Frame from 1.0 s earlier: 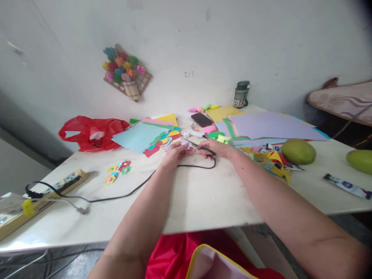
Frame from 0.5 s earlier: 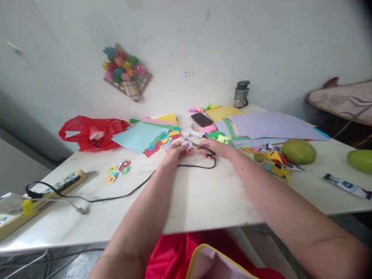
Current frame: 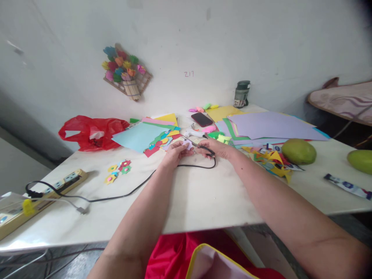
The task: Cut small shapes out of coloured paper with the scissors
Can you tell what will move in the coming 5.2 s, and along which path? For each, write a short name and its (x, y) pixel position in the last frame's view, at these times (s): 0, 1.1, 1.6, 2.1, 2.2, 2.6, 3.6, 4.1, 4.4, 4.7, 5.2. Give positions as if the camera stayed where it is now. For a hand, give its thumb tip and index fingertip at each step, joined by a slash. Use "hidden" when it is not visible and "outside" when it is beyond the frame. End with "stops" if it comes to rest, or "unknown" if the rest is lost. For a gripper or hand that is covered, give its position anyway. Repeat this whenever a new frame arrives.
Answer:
black-handled scissors: (196, 146) (196, 145) (196, 145) (196, 145) (196, 145) (196, 146) (200, 136) stops

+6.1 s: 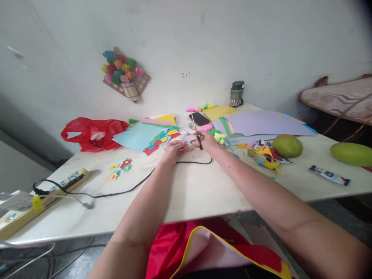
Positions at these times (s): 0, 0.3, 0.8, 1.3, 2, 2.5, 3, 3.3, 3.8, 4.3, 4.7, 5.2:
black-handled scissors: (197, 134) (197, 135) (197, 135) (196, 135) (199, 133) (199, 133) (196, 135) (197, 134) (197, 137) (196, 141) stops
left hand: (187, 141)/(184, 145) (188, 141)/(185, 145) (188, 142)/(184, 145) (188, 142)/(185, 145) (186, 141)/(186, 142) (187, 140)/(187, 142) (190, 146)/(188, 146) (192, 148)/(191, 149) (190, 143)/(188, 145) stops
right hand: (189, 143)/(193, 136) (189, 145)/(193, 136) (190, 144)/(192, 136) (189, 144)/(192, 136) (192, 142)/(195, 135) (190, 140)/(194, 134) (193, 143)/(192, 135) (192, 143)/(191, 134) (189, 146)/(194, 139) (193, 152)/(197, 146) (196, 154)/(199, 147) (196, 155)/(196, 145)

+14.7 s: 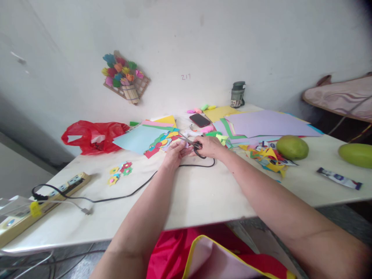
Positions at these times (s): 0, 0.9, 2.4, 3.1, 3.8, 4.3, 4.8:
black-handled scissors: (192, 143) (194, 139) (199, 135) stops
small lilac paper piece: (185, 144) (185, 143) (192, 145) (191, 143) (188, 143) (179, 152) (179, 153)
left hand: (187, 141)/(184, 144) (187, 141)/(186, 144) (192, 143)/(189, 147) (188, 139)/(187, 147) (188, 141)/(183, 148) (179, 151)/(173, 153) (183, 151)/(177, 141)
right hand: (191, 152)/(193, 143) (192, 147)/(195, 142) (194, 146)/(196, 138) (195, 145)/(197, 137) (194, 143)/(198, 136) (192, 144)/(197, 139) (198, 143)/(198, 137)

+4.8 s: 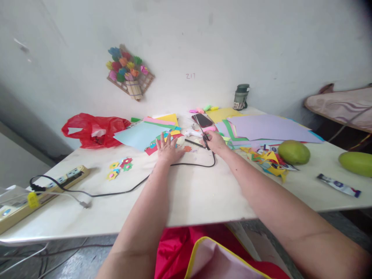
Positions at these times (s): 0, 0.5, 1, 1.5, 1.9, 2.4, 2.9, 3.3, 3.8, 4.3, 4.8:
small pale yellow paper piece: (181, 141) (181, 141) (181, 141) (183, 139) (185, 137) (187, 135) (193, 139) (196, 141) (193, 140) (195, 142) (197, 144)
left hand: (184, 150)/(178, 140) (188, 147)/(189, 140) (177, 142)/(178, 140) (194, 145)/(190, 146) (197, 144)/(190, 142) (185, 136)/(183, 136) (195, 138)/(188, 141) (197, 142)/(192, 144) (196, 142)/(193, 142) (198, 145)/(195, 144) (200, 146)/(196, 147)
right hand: (200, 143)/(200, 137) (206, 140)/(207, 134) (203, 145)/(201, 140) (210, 138)/(210, 132) (209, 137)/(209, 131) (204, 145)/(202, 140) (200, 136)/(204, 133) (198, 141)/(203, 135) (196, 142)/(200, 137) (197, 137)/(204, 133) (200, 140)/(202, 133)

